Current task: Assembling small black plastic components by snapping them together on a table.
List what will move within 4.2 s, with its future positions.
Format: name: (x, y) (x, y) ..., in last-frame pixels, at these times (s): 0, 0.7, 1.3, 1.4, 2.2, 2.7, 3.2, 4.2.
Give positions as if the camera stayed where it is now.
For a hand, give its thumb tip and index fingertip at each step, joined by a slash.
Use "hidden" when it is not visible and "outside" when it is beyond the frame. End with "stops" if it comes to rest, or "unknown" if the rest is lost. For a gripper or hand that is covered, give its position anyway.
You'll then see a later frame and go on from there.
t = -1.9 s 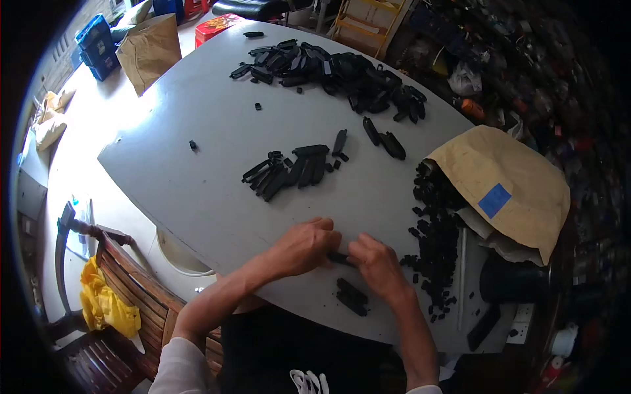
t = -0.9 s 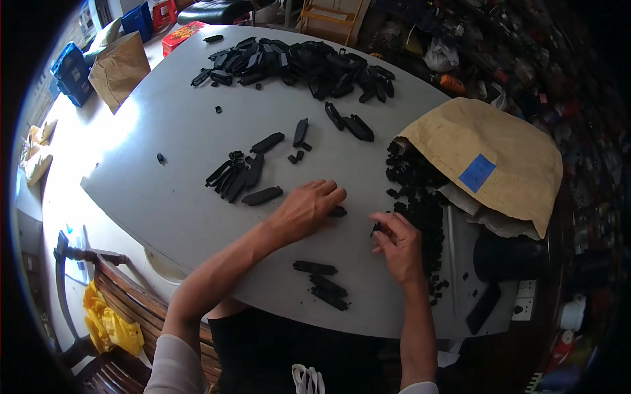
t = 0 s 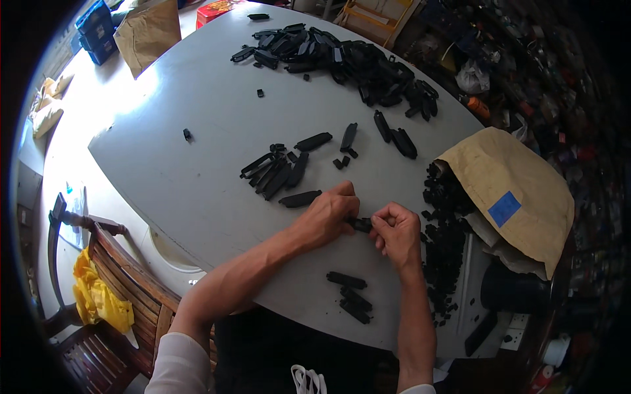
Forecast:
black oblong plastic casing: (359, 225) (362, 225) (363, 226) (363, 226) (361, 231) (372, 246) (375, 250) (365, 241)
left hand: (346, 232)/(350, 217) (349, 232)/(349, 218) (352, 232)/(351, 219) (352, 232)/(351, 219) (345, 234)/(347, 222) (352, 249)/(355, 234) (356, 252)/(358, 238) (358, 248)/(361, 236)
right hand: (373, 216)/(374, 222) (378, 218)/(378, 223) (377, 223)/(381, 227) (380, 223)/(383, 227) (376, 230)/(380, 233) (434, 282)/(436, 280) (420, 277)/(424, 279) (376, 234)/(378, 239)

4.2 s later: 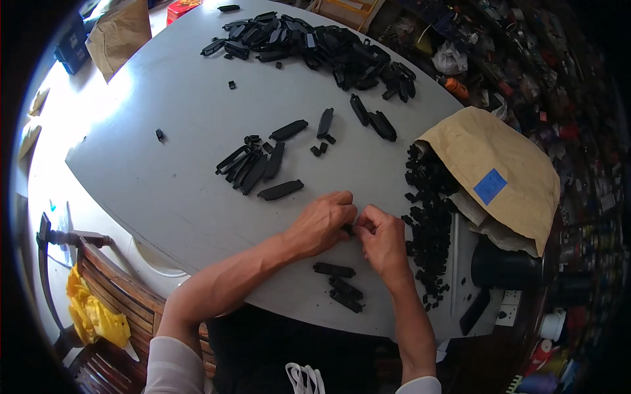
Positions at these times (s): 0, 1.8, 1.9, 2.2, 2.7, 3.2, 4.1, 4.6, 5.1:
black oblong plastic casing: (349, 229) (344, 257) stops
black oblong plastic casing: (281, 190) (336, 205) (339, 206) (353, 219) (359, 205) (342, 214) (343, 218) (344, 227) (332, 220)
small black plastic clip: hidden (378, 221) (377, 220) (374, 221) (370, 218) (366, 219) (358, 222) hidden hidden
left hand: (343, 236)/(344, 223) (320, 206)/(324, 196) (325, 208)/(330, 197) (339, 220)/(345, 210) (348, 216)/(357, 201) (330, 222)/(339, 203) (333, 224)/(337, 212) (333, 231)/(339, 218) (331, 233)/(335, 217)
right hand: (359, 221)/(362, 225) (377, 225)/(387, 220) (374, 225)/(385, 218) (372, 226)/(375, 214) (367, 225)/(370, 210) (364, 223)/(368, 212) (356, 227)/(359, 217) (356, 224)/(362, 223) (352, 227)/(347, 222)

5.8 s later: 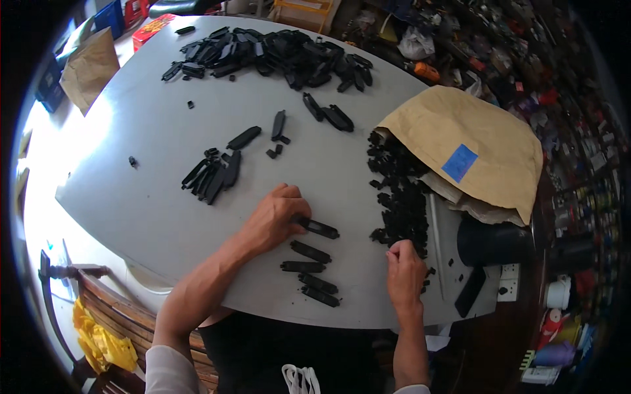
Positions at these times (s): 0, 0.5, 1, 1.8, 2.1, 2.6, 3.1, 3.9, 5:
black oblong plastic casing: (317, 227) (316, 223) (311, 222) (312, 223) (313, 227) (321, 250) stops
black oblong plastic casing: (278, 125) (278, 125) (278, 125) (278, 125) (278, 125) (278, 126) (294, 133) (320, 195) (305, 212)
small black plastic clip: (284, 140) (284, 140) (284, 140) (284, 140) (284, 140) (284, 140) (308, 164) (354, 211) hidden
left hand: (301, 234)/(305, 217) (309, 234)/(308, 219) (310, 232)/(309, 218) (312, 232)/(309, 223) (311, 232)/(310, 221) (265, 120)/(280, 114) (284, 139)/(283, 133) (322, 206)/(317, 188) (302, 220)/(302, 208)
right hand: (389, 252)/(392, 250) (334, 213)/(334, 213) (321, 218)/(322, 218) (321, 222)/(330, 216) (327, 225)/(337, 215) (310, 157)/(306, 153) (326, 154)/(325, 152) (351, 210)/(350, 202) (311, 207)/(312, 207)

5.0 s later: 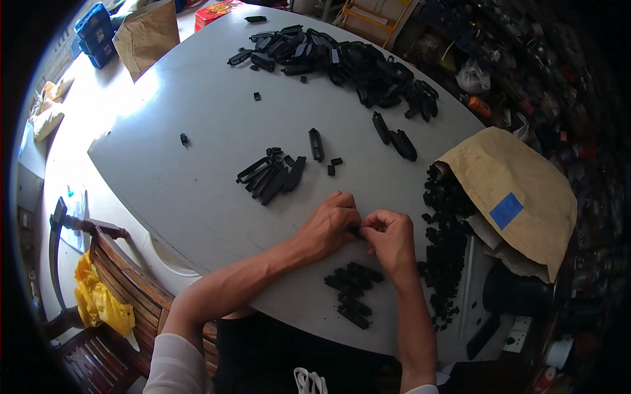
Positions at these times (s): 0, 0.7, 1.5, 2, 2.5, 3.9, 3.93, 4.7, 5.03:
black oblong plastic casing: (355, 230) (350, 230) (370, 242) (371, 242) (369, 242) (369, 248) (370, 248) (362, 259) (362, 259)
black oblong plastic casing: (317, 145) (317, 145) (317, 145) (317, 145) (317, 145) (317, 145) (317, 145) (322, 150) (362, 167)
small black plastic clip: hidden hidden (411, 239) (385, 245) (382, 246) hidden hidden hidden hidden
left hand: (350, 238)/(354, 226) (347, 239)/(351, 229) (355, 247)/(361, 233) (357, 247)/(361, 233) (356, 246)/(361, 232) (356, 249)/(358, 239) (356, 249)/(358, 239) (310, 146)/(319, 141) (364, 172)/(370, 168)
right hand: (361, 227)/(363, 227) (358, 234)/(375, 234) (409, 245)/(423, 239) (378, 249)/(382, 238) (385, 245)/(387, 241) (386, 247)/(388, 245) (386, 247)/(389, 245) (347, 169)/(343, 166) (387, 197)/(388, 192)

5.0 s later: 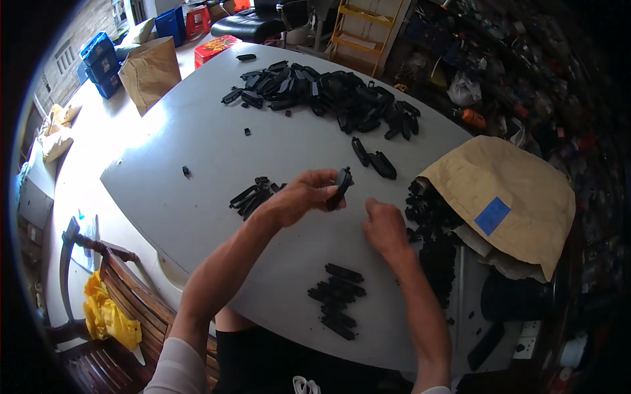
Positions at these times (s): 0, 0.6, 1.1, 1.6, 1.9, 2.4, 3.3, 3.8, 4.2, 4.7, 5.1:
black oblong plastic casing: (339, 188) (359, 234) (348, 236) (344, 237) (345, 237) (344, 239) (358, 246) stops
small black plastic clip: hidden hidden hidden hidden hidden hidden (387, 231) (373, 243) hidden hidden hidden
left hand: (340, 192)/(347, 189) (349, 240)/(360, 226) (342, 243)/(345, 228) (343, 245)/(343, 232) (346, 246)/(341, 235) (343, 244)/(340, 235) (346, 253)/(345, 239) stops
right hand: (371, 216)/(371, 210) (378, 238)/(380, 237) (358, 233)/(360, 234) (351, 235)/(355, 234) (353, 236)/(359, 234) (347, 238)/(364, 237) (386, 235)/(389, 230) (377, 238)/(375, 239) (371, 241)/(374, 243) (370, 241)/(374, 237) (374, 239)/(378, 238)

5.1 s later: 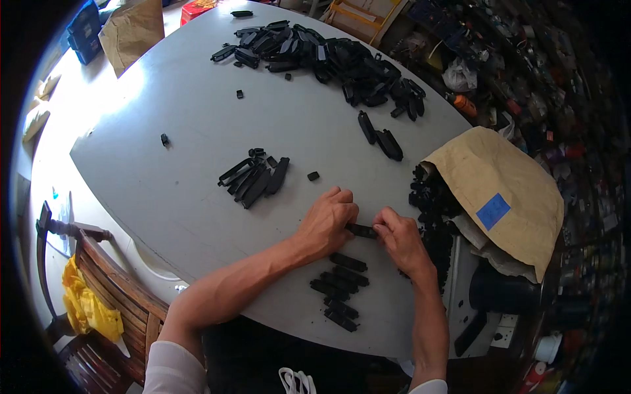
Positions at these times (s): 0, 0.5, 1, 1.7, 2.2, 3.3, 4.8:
black oblong plastic casing: (278, 174) (278, 174) (278, 174) (319, 162) (344, 155) (347, 195) (360, 206)
left hand: (348, 237)/(346, 224) (347, 237)/(346, 224) (345, 234)/(346, 225) (285, 165)/(284, 161) (347, 161)/(348, 149) (342, 204)/(345, 190) (341, 210)/(345, 195)
right hand: (376, 224)/(381, 224) (378, 223)/(383, 222) (377, 229)/(380, 229) (317, 172)/(315, 168) (369, 202)/(374, 197) (353, 191)/(355, 192) (384, 213)/(382, 208)

